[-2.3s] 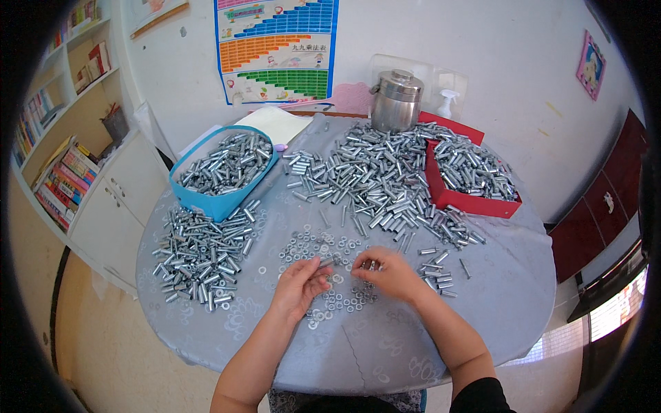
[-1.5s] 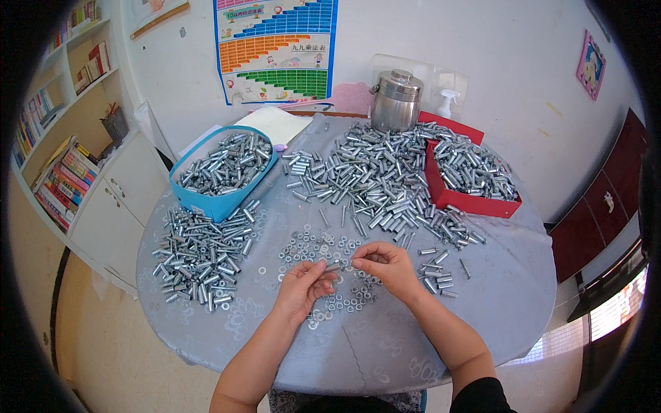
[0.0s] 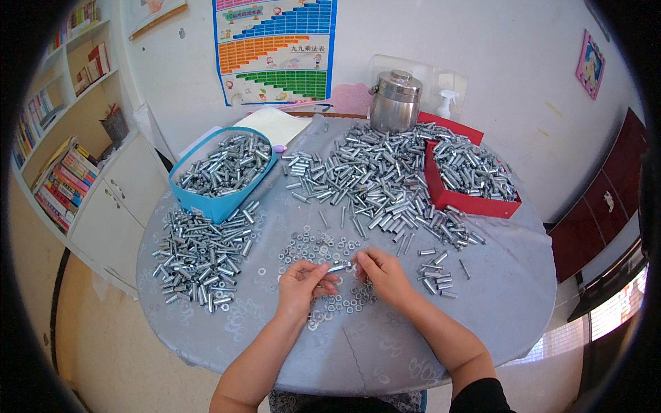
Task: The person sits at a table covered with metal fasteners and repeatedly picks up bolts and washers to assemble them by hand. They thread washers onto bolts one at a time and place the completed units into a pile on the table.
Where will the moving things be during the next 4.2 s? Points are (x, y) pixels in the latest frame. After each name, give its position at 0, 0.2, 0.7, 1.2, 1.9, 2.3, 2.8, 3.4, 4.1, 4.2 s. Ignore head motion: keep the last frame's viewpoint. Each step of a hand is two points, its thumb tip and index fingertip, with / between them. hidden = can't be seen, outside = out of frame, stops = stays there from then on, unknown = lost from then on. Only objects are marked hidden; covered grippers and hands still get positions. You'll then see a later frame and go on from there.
silver sleeved expansion bolt: (337, 267) (327, 264) (332, 264) (337, 265) (453, 210) stops
silver expansion bolt sleeve: hidden hidden hidden hidden hidden hidden hidden hidden (413, 223) (409, 241)
left hand: (324, 267)/(320, 270) (317, 262)/(313, 266) (318, 262)/(314, 266) (321, 264)/(318, 266) (313, 261)/(318, 260) (312, 261)/(316, 260) (312, 261)/(316, 260) (313, 262)/(317, 261) (325, 267)/(329, 266) (323, 266)/(327, 266)
right hand: (359, 256)/(355, 270) (357, 261)/(346, 267) (359, 257)/(347, 264) (354, 263)/(347, 252) (451, 220)/(451, 211) (427, 228)/(428, 219) (422, 230)/(425, 222) (429, 233)/(427, 230) (412, 229)/(416, 219) (411, 248)/(412, 239)

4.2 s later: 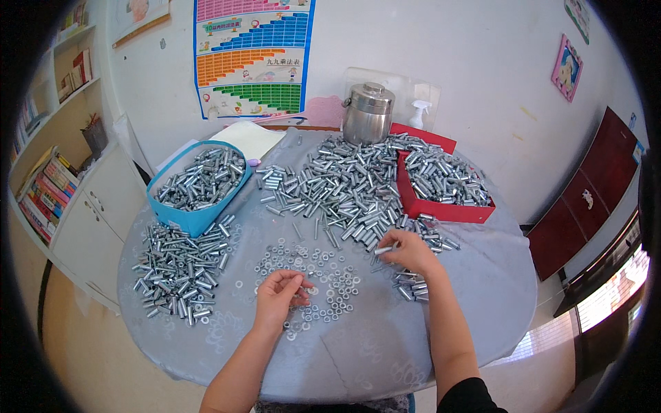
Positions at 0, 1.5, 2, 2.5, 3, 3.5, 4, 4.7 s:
silver expansion bolt sleeve: (383, 250) (332, 262) (308, 283) (293, 278) (302, 285) (302, 285) (301, 289) (299, 270)
flat metal washer: hidden hidden hidden (313, 291) (314, 279) (310, 281) (310, 288) (307, 267)
left hand: (298, 277)/(302, 277) (309, 283)/(313, 284) (296, 274)/(304, 277) (285, 270)/(294, 276) (294, 274)/(303, 282) (294, 274)/(303, 282) (294, 274)/(302, 284) (285, 270)/(290, 272)
right hand: (385, 256)/(386, 247) (332, 268)/(327, 260) (312, 289)/(311, 279) (317, 291)/(320, 283) (317, 281)/(318, 274) (316, 283)/(314, 274) (318, 288)/(311, 277) (318, 290)/(313, 281)

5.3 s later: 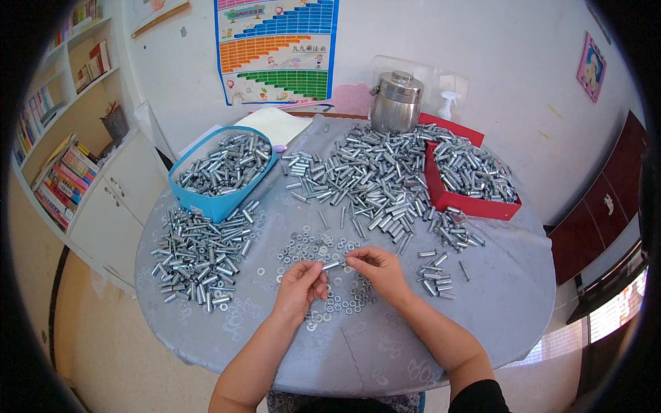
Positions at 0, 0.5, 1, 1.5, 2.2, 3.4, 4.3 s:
left hand: (318, 264)/(320, 267) (319, 265)/(322, 269) (313, 262)/(319, 266) (319, 264)/(321, 270) (313, 261)/(315, 265) (308, 261)/(314, 257) (299, 259)/(305, 257)
right hand: (351, 261)/(348, 255) (348, 262)/(343, 256) (347, 264)/(349, 257) (349, 269)/(351, 263) (357, 256)/(343, 262) (396, 234)/(401, 231) (421, 219)/(430, 212)

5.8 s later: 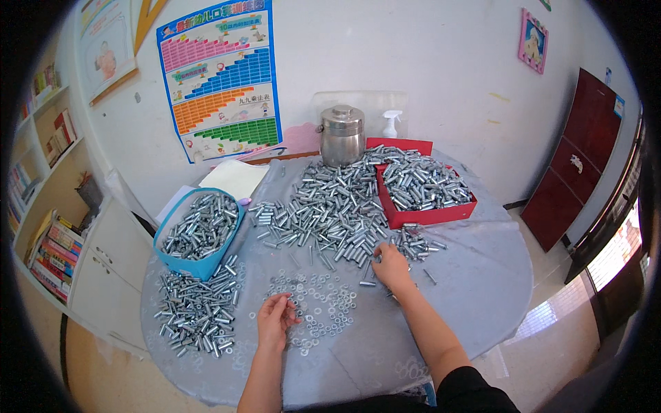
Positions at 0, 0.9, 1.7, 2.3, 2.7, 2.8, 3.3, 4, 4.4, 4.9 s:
silver expansion bolt sleeve: (376, 257) (312, 296) (315, 301) (295, 295) (298, 296) (299, 296) (305, 301) (301, 301) (297, 301) (288, 298)
flat metal washer: hidden hidden hidden hidden hidden (319, 317) (316, 294) (310, 298) (307, 296) (295, 293)
left hand: (283, 299)/(289, 296) (307, 307)/(303, 296) (302, 305)/(304, 300) (286, 299)/(289, 296) (288, 299)/(293, 297) (289, 299)/(294, 297) (294, 301)/(301, 305) (289, 300)/(301, 306) (286, 299)/(298, 305) (278, 297)/(289, 302)
right hand: (376, 262)/(380, 254) (311, 300)/(311, 288) (312, 307)/(311, 297) (321, 312)/(320, 305) (322, 318)/(322, 308) (321, 318)/(322, 309) (319, 293)/(319, 290) (312, 308)/(307, 295) (315, 302)/(309, 288) (312, 312)/(309, 303)

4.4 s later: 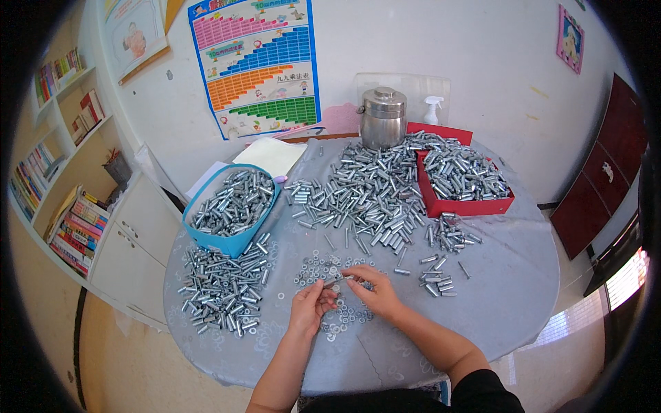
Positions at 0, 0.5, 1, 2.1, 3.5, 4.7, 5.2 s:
silver expansion bolt sleeve: (329, 284) (320, 280) (328, 282) (331, 285) (330, 283) (433, 235) hidden
right hand: (348, 286)/(343, 272) (343, 297)/(342, 287) (349, 281)/(347, 273) (358, 286)/(358, 278) (354, 277)/(346, 280) (427, 234)/(425, 228) (404, 254)/(404, 250)

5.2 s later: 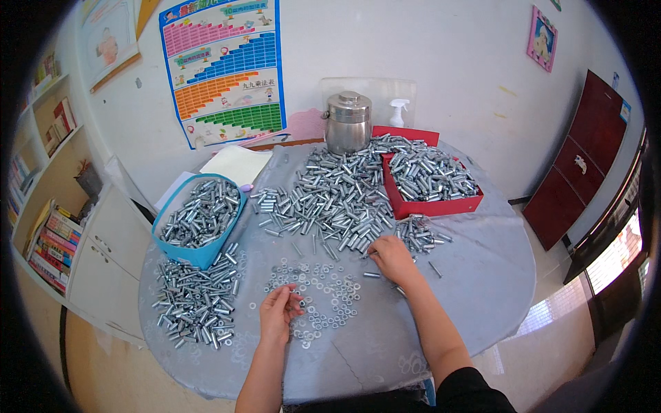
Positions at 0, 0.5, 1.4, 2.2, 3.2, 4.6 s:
silver expansion bolt sleeve: (372, 275) (369, 273) (297, 289) (295, 287) (293, 293) (306, 291)
silver threaded bolt: (365, 255) (361, 269) (318, 283) (299, 285) (306, 293) (312, 290)
left hand: (285, 289)/(294, 287) (289, 290)/(296, 288) (287, 289)/(294, 287) (299, 294)/(296, 286) (295, 292)/(293, 283) (299, 292)/(309, 288)
right hand: (373, 258)/(372, 254) (370, 278)/(369, 269) (326, 284)/(323, 278) (331, 291)/(329, 285) (332, 294)/(333, 288) (318, 292)/(316, 284)

